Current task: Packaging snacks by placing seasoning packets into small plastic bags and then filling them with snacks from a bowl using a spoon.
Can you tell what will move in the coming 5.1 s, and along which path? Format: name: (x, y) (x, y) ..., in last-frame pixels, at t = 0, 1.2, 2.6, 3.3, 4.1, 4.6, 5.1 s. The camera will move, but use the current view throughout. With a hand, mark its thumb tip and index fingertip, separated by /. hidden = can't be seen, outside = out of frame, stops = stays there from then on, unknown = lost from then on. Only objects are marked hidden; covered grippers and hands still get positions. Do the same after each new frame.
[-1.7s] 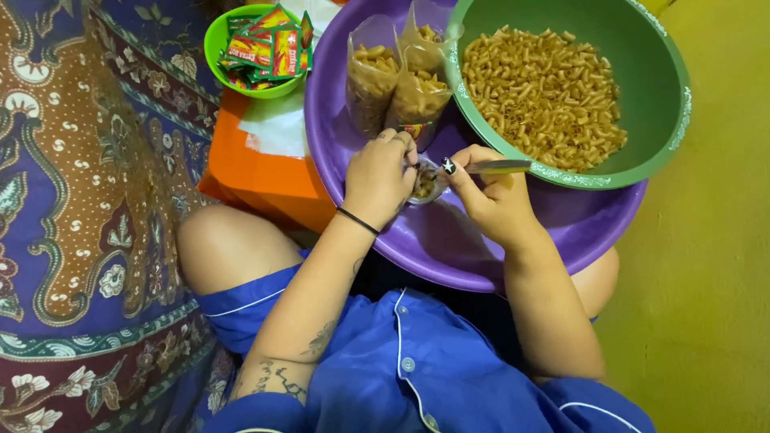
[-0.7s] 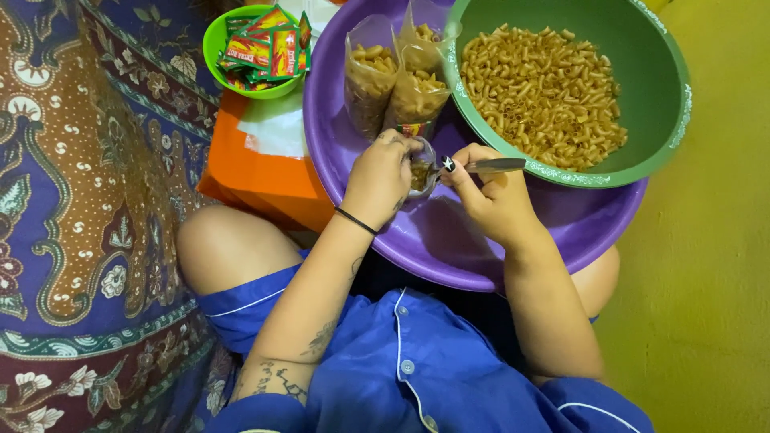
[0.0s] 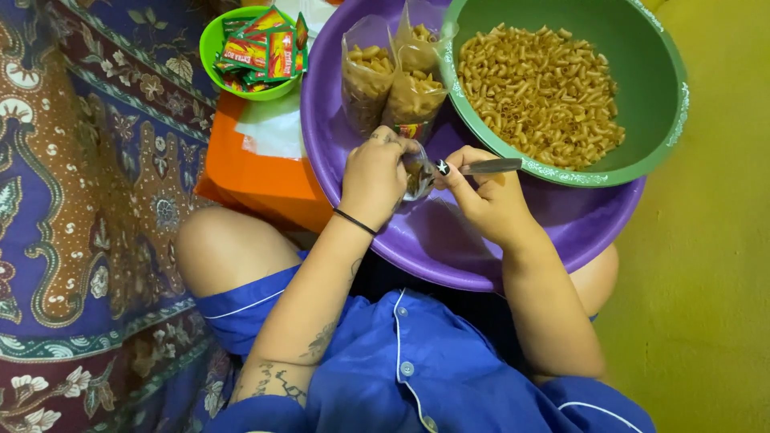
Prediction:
metal spoon: (466, 168) (472, 164) (475, 164) (479, 163) (474, 165) (476, 164) (481, 161)
left hand: (398, 162)/(415, 152) (400, 164)/(412, 162) (409, 169)/(412, 163) (399, 163)/(414, 154) (400, 167)/(413, 169) (407, 169)/(405, 162) (399, 165)/(417, 161)
right hand: (439, 168)/(440, 183) (448, 162)/(445, 179) (450, 160)/(444, 176) (460, 160)/(453, 175) (451, 165)/(449, 181) (456, 159)/(452, 175) (460, 156)/(454, 173)

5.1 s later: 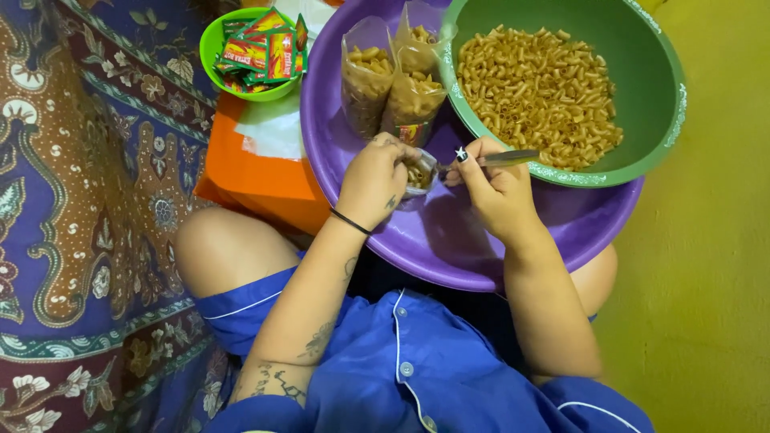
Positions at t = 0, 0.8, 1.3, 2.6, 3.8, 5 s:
metal spoon: (479, 161) (555, 87) (529, 91) (552, 80) (473, 138) (475, 174)
right hand: (457, 156)/(452, 174) (574, 74)/(554, 73) (532, 81)/(521, 91) (563, 67)/(551, 76) (480, 127)/(473, 136) (467, 163)/(457, 181)

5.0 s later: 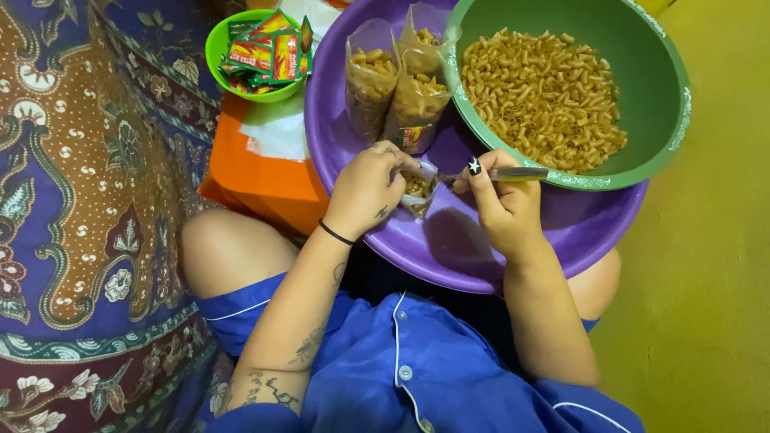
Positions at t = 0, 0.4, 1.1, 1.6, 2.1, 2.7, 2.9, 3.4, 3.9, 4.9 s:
left hand: (398, 179)/(413, 176) (396, 167)/(395, 164) (396, 172)/(409, 168) (397, 172)/(401, 171) (403, 173)/(408, 167) (395, 173)/(415, 165) (394, 169)/(408, 161) (393, 170)/(401, 171) (392, 174)/(414, 163) (392, 169)/(414, 162)
right hand: (473, 164)/(462, 182) (475, 164)/(462, 181) (457, 174)/(451, 187) (467, 170)/(461, 183) (469, 170)/(463, 183) (460, 171)/(453, 180) (463, 170)/(459, 180) (464, 174)/(457, 185) (460, 174)/(454, 183) (453, 176)/(447, 185)

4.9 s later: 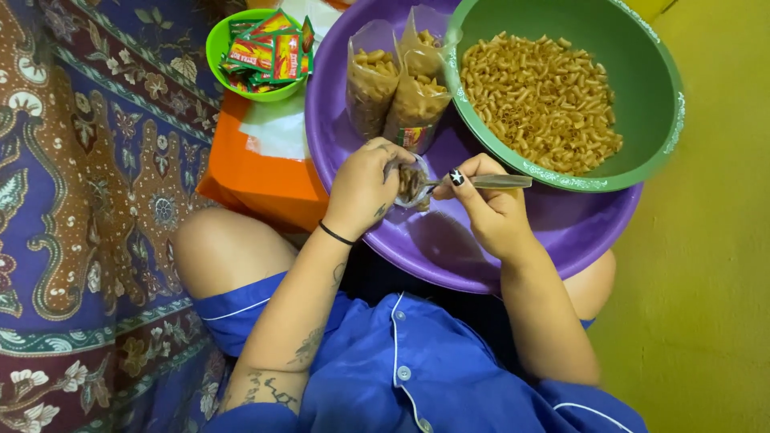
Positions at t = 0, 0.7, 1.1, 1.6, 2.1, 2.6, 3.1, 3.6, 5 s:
metal spoon: (470, 182) (481, 178) (476, 179) (478, 178) (476, 181) (474, 181) (469, 182) (471, 183) (544, 98)
right hand: (452, 177)/(446, 187) (468, 169)/(461, 183) (465, 173)/(456, 191) (467, 174)/(459, 189) (462, 174)/(456, 186) (456, 174)/(450, 184) (451, 176)/(446, 188) (455, 176)/(452, 187) (553, 89)/(540, 95)

